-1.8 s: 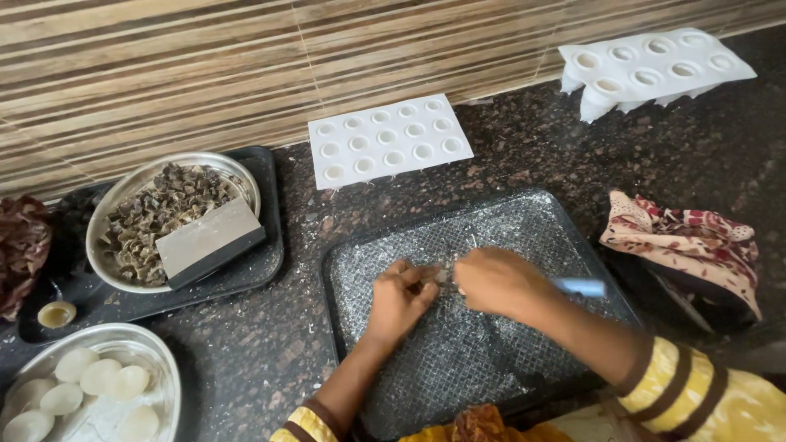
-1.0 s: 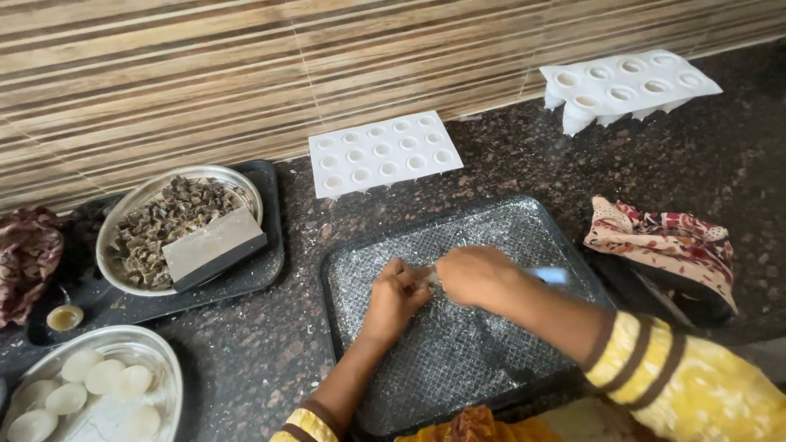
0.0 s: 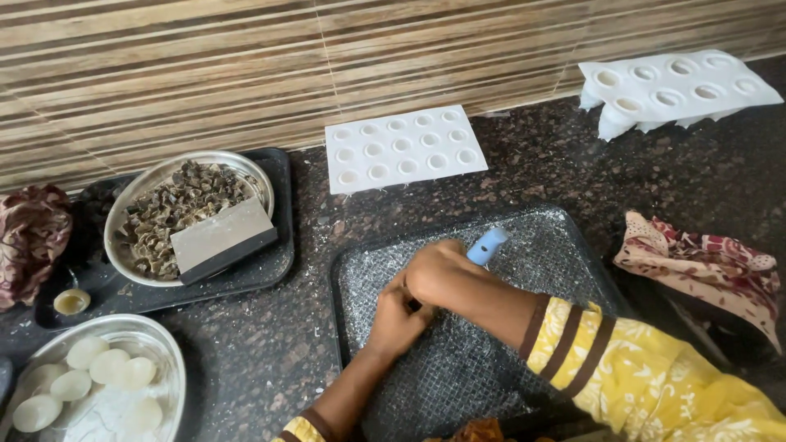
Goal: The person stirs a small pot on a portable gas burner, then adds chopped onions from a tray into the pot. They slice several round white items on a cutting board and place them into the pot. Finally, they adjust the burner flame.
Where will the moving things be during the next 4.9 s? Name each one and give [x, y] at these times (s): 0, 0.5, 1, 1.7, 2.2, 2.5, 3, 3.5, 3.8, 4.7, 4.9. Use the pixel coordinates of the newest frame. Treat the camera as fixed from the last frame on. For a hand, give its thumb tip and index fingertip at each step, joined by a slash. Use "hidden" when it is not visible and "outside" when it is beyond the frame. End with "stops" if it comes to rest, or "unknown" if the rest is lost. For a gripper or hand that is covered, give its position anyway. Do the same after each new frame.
knife with blue handle: [464, 264] [490, 286] [502, 338] [484, 311] [463, 289] [467, 304] [497, 321] [512, 311] [512, 309] [456, 278] [438, 274]
round white disc: hidden hidden [436, 294] [431, 291] [424, 286] [420, 284] [416, 289] [429, 287] [429, 289] hidden hidden
left hand: [433, 305]/[433, 290] [436, 303]/[431, 295] [429, 295]/[431, 284] [421, 284]/[427, 275] [424, 292]/[420, 289] [409, 283]/[411, 278] [416, 297]/[419, 266] [427, 294]/[428, 266] [426, 297]/[425, 266] [417, 303]/[413, 285] [419, 300]/[410, 277]
right hand: [441, 305]/[446, 286] [450, 309]/[462, 303] [477, 328]/[470, 319] [471, 307]/[474, 316] [450, 319]/[454, 308] [446, 299]/[449, 299] [465, 302]/[469, 307] [472, 293]/[468, 293] [479, 294]/[472, 294] [433, 300]/[438, 296] [427, 300]/[427, 294]

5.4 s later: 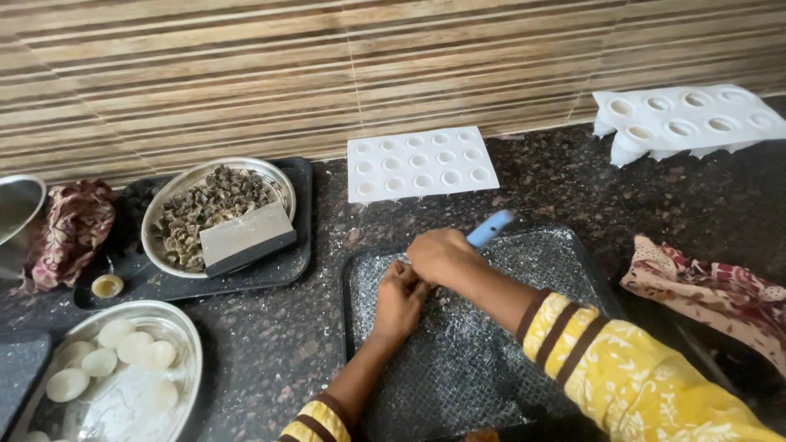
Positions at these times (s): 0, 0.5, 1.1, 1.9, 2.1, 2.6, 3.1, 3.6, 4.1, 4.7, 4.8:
knife with blue handle: [457, 246] [484, 304] [513, 299] [449, 312] [407, 307] [398, 305] [391, 303] [386, 303] hidden hidden hidden
round white disc: hidden [426, 285] [423, 284] [452, 293] [460, 295] stops
round white disc: hidden hidden hidden hidden hidden hidden hidden hidden [395, 336] [466, 297] [468, 296]
left hand: [428, 283]/[426, 277] [419, 287]/[423, 271] [432, 289]/[417, 257] [312, 311]/[307, 299] [193, 366]/[192, 353] [68, 407]/[66, 390] [123, 378]/[99, 354] [107, 375]/[85, 366] [401, 346]/[392, 309] [470, 307]/[464, 276] [470, 304]/[462, 275]
right hand: [430, 272]/[441, 271] [445, 288]/[444, 290] [491, 292]/[495, 297] [411, 283]/[403, 276] [381, 279]/[371, 273] [391, 293]/[382, 296] [381, 301]/[379, 299] [378, 294]/[371, 291] outside/[744, 440] outside outside

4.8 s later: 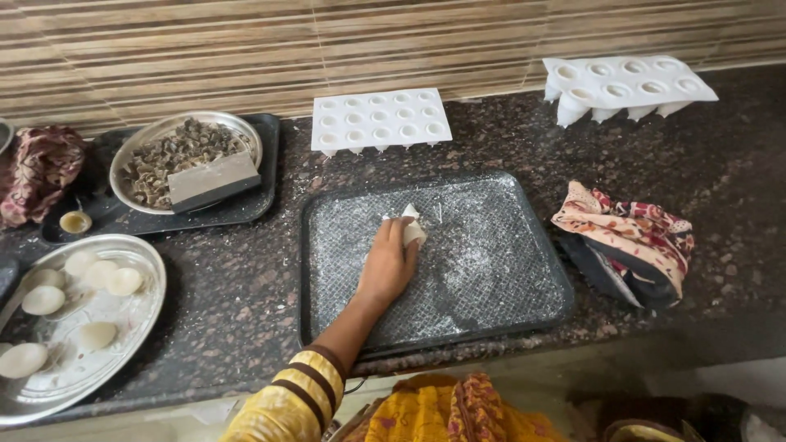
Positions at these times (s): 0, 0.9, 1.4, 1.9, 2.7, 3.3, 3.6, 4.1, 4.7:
knife with blue handle: hidden [536, 246] [444, 266] [436, 242] [429, 226] [419, 222] [402, 215] [402, 219] [418, 277]
round white disc: [413, 235] [401, 240] [396, 242] [389, 252] [380, 250] [376, 251] [370, 258] [375, 256] [382, 254]
left hand: [414, 242]/[408, 216] [400, 241]/[394, 219] [401, 258]/[398, 231] [382, 255]/[384, 241] [374, 259]/[383, 236] [376, 261]/[380, 241] [373, 264]/[376, 249] [376, 263]/[374, 252] [381, 260]/[380, 246]
right hand: [763, 376]/[742, 366] [515, 247]/[500, 243] [443, 268]/[449, 280] [427, 248]/[433, 254] [416, 242]/[422, 249] [405, 248]/[410, 247] [396, 250]/[401, 244] [391, 252]/[399, 248] [413, 275]/[418, 277]

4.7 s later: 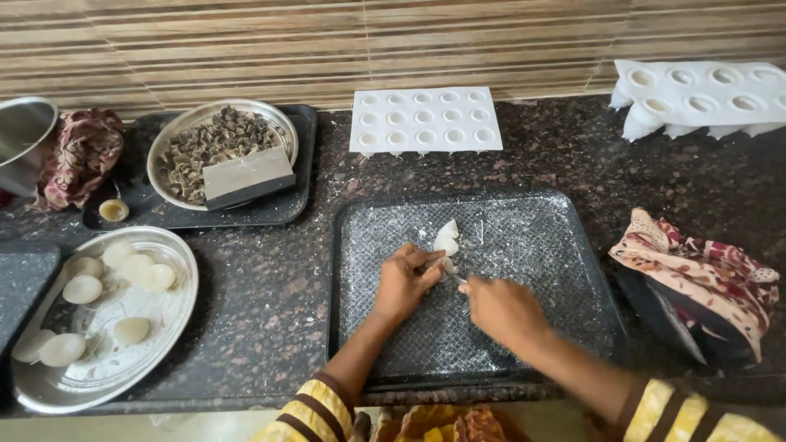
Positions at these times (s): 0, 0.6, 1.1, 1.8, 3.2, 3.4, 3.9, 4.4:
knife with blue handle: [491, 301] [479, 236] [510, 277] [493, 288] [541, 271] stops
round white disc: [447, 241] [447, 241] [447, 241] [447, 241] [414, 251] [407, 267] [537, 355] outside
round white disc: [445, 265] hidden hidden [443, 264] [418, 284] [409, 307] [505, 379] outside
left hand: [443, 272]/[442, 256] [436, 272]/[438, 272] [436, 271]/[437, 261] [431, 259]/[437, 249] [418, 263]/[417, 261] [411, 283]/[411, 275] [542, 406]/[536, 388] outside
right hand: [476, 291]/[479, 292] [454, 269]/[464, 258] [462, 278]/[473, 282] [466, 279]/[473, 290] [450, 246]/[439, 228] [443, 248]/[439, 249] [562, 367]/[549, 353] outside

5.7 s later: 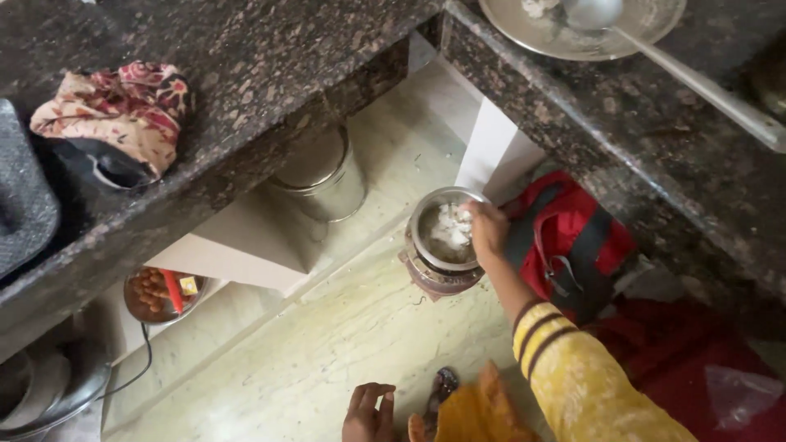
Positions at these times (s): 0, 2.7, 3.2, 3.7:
right hand: [473, 208]/[469, 209] [465, 253]/[474, 246] stops

